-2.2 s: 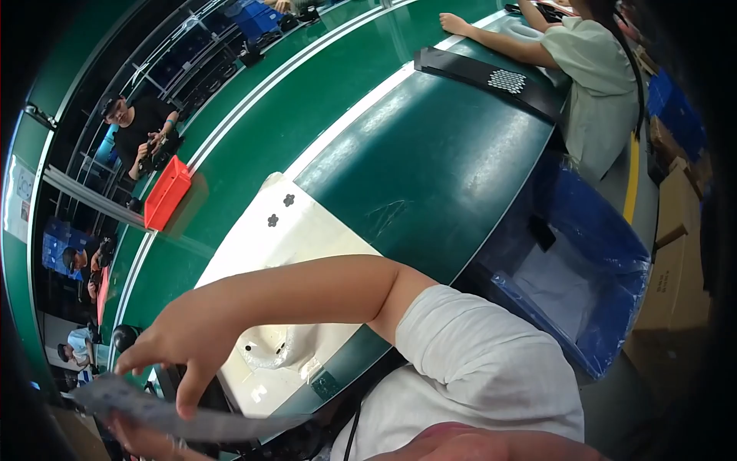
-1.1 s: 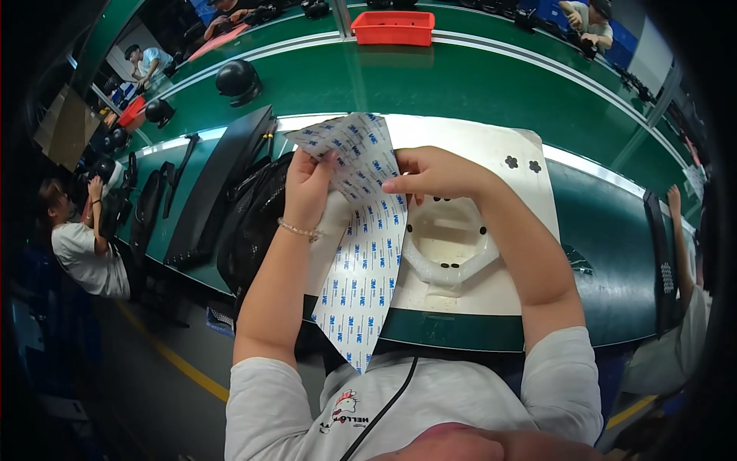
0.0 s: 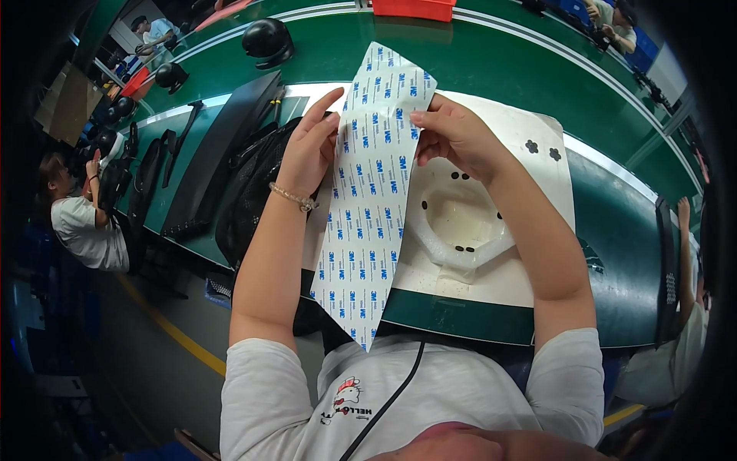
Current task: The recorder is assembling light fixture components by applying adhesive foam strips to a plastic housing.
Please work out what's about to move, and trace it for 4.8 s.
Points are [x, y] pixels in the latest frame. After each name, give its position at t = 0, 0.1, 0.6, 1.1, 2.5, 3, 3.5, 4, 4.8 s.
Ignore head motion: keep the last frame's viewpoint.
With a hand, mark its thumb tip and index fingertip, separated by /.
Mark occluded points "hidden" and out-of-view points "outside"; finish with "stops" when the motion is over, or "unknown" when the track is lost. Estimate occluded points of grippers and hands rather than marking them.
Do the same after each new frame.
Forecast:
3M adhesive foam pad sheet: [371, 196] [372, 194] [454, 175] [511, 258] [446, 286] [459, 280] [461, 284] [458, 289] [454, 288]
left hand: [336, 116]/[342, 94] [326, 113]/[342, 96] [321, 104]/[369, 110] [326, 104]/[376, 111] [410, 239]/[440, 219] [437, 277]/[459, 246] [447, 267]/[459, 229] [449, 266]/[458, 242] [444, 265]/[445, 251]
right hand: [407, 115]/[396, 115] [409, 110]/[397, 111] [595, 105]/[543, 51] [637, 231]/[611, 205] [466, 266]/[449, 227] [498, 262]/[467, 234] [480, 275]/[473, 237] [467, 276]/[467, 249] [438, 121]/[432, 107]

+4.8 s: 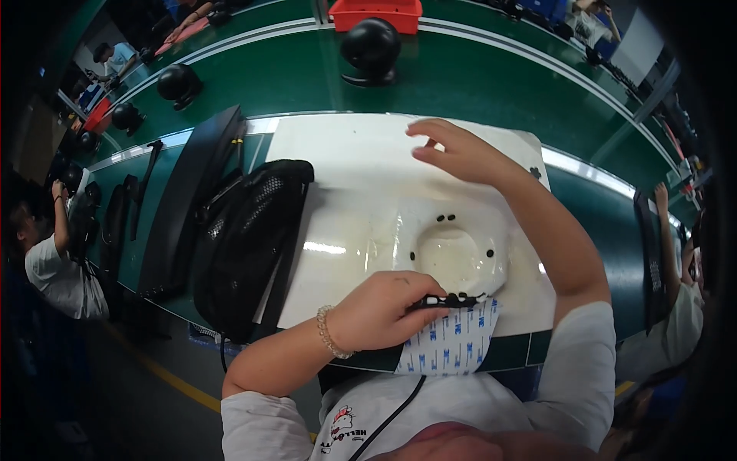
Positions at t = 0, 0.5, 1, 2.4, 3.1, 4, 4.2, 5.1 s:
3M adhesive foam pad sheet: [451, 337] [435, 334] [438, 344] [442, 357] [438, 360] [445, 353] stops
black round housing with crescent base: [371, 50] [396, 47] [478, 175] [476, 258] stops
left hand: [440, 315]/[438, 300] [431, 308]/[425, 296] [429, 321]/[429, 307] [431, 350]/[436, 337] [428, 349]/[439, 335] [440, 345]/[429, 334] [441, 342]/[430, 330] [450, 339]/[444, 327]
right hand: [418, 154]/[410, 137] [379, 95]/[384, 75] [536, 132]/[516, 139] [479, 343]/[485, 335] [462, 350]/[465, 343] [507, 307]/[562, 277] [502, 299]/[555, 259] [504, 340]/[505, 354]

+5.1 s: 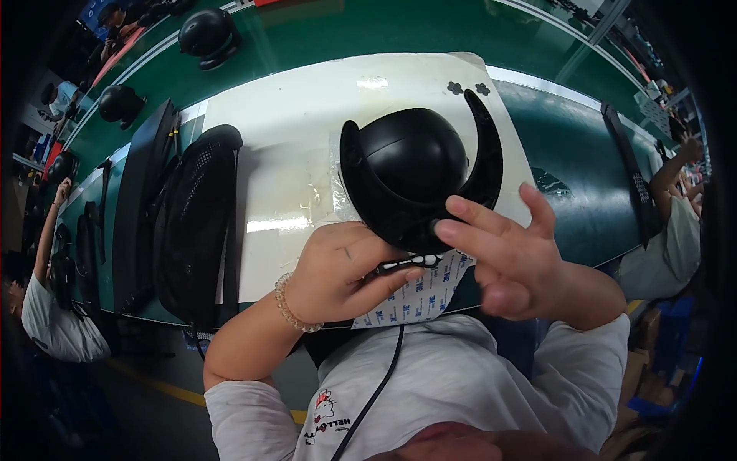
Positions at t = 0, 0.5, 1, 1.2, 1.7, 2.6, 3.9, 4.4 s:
3M adhesive foam pad sheet: [417, 290] [417, 293] [416, 293] [416, 291] [416, 292] [417, 293] [399, 307] [411, 303]
left hand: [415, 275]/[403, 262] [414, 279]/[404, 264] [418, 279]/[406, 266] [417, 275]/[405, 262] [417, 277]/[409, 261] [415, 276]/[405, 264] [415, 297]/[389, 282] [405, 287]/[413, 268]
right hand: [476, 263]/[472, 275] [465, 239]/[494, 194] [458, 255]/[476, 244] [467, 254]/[468, 250] [469, 231]/[471, 219] [480, 251]/[484, 232] [437, 304]/[439, 271] [438, 281]/[443, 267]

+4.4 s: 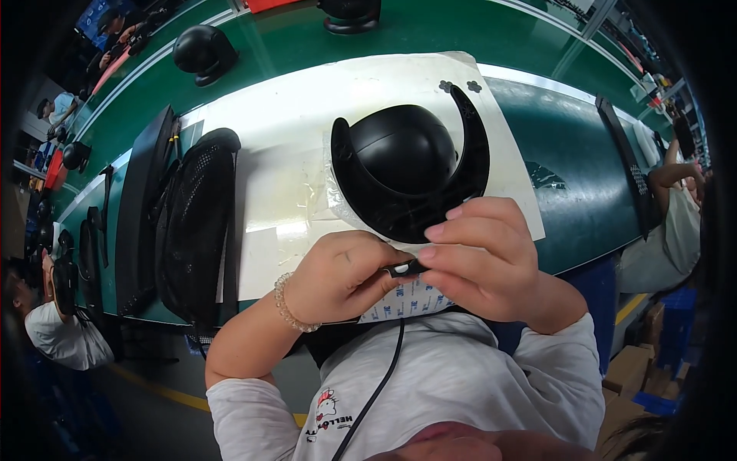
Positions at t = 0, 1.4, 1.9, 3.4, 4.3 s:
3M adhesive foam pad sheet: [405, 295] [418, 297] [417, 299] [416, 294] [406, 312]
left hand: [399, 281]/[406, 261] [391, 285]/[394, 273] [390, 285]/[396, 273] [409, 283]/[374, 285] [411, 308]/[375, 296]
right hand: [432, 272]/[434, 257] [440, 284]/[438, 251] [446, 289]/[436, 258] [442, 297]/[446, 293] [422, 326]/[403, 340]

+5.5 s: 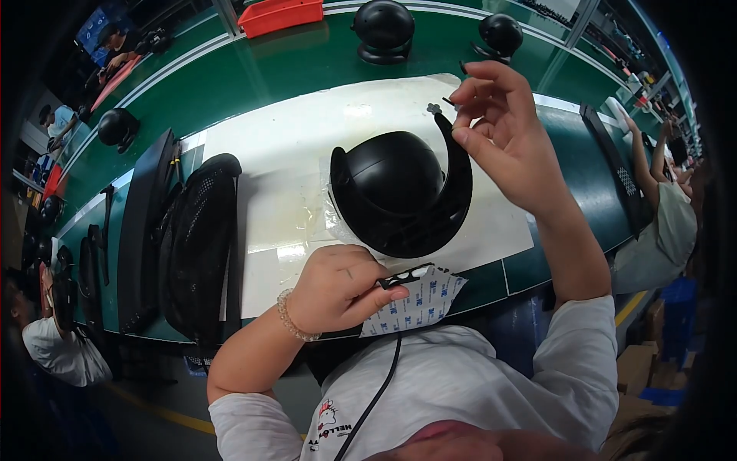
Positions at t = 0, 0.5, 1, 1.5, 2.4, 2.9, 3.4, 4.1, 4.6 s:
black round housing with crescent base: [400, 189] [400, 189] [400, 189] [400, 189] [400, 189] [400, 189] [400, 189] [420, 15] [479, 28]
black round housing with crescent base: [383, 30] [383, 30] [383, 30] [383, 30] [383, 30] [383, 30] [383, 30] [383, 30] [516, 31]
left hand: [403, 297]/[381, 287] [400, 293]/[376, 282] [397, 283]/[387, 267] [394, 281]/[391, 262] [395, 277]/[391, 263] [395, 276]/[388, 265] [395, 276]/[389, 264] [392, 287]/[385, 268] [379, 298]/[380, 278]
right hand: [462, 136]/[464, 67] [444, 195]/[439, 147] [402, 239]/[375, 201] [401, 239]/[391, 211] [392, 193]/[383, 175] [361, 172]/[359, 169] [434, 146]/[437, 103] [419, 68]/[415, 62] [484, 60]/[495, 53]

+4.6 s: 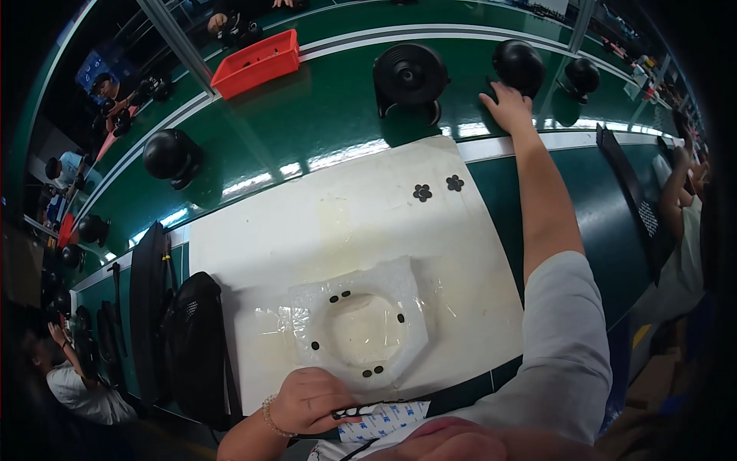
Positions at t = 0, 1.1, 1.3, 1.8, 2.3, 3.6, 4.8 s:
3M adhesive foam pad sheet: [382, 421] [386, 414] [382, 413] [387, 424] [369, 444] stops
black round housing with crescent base: [518, 67] [548, 144] [496, 253] [346, 360] stops
left hand: [357, 415]/[356, 400] [364, 405]/[348, 396] [364, 404]/[349, 393] [375, 424]/[358, 404] [362, 441]/[347, 419] [365, 433]/[359, 427] [361, 435]/[363, 433]
right hand: [483, 94]/[495, 82] [569, 114]/[568, 111] [584, 156]/[553, 157] [412, 285]/[399, 241] [372, 438]/[365, 431] [383, 441]/[371, 438] [390, 450]/[384, 448]

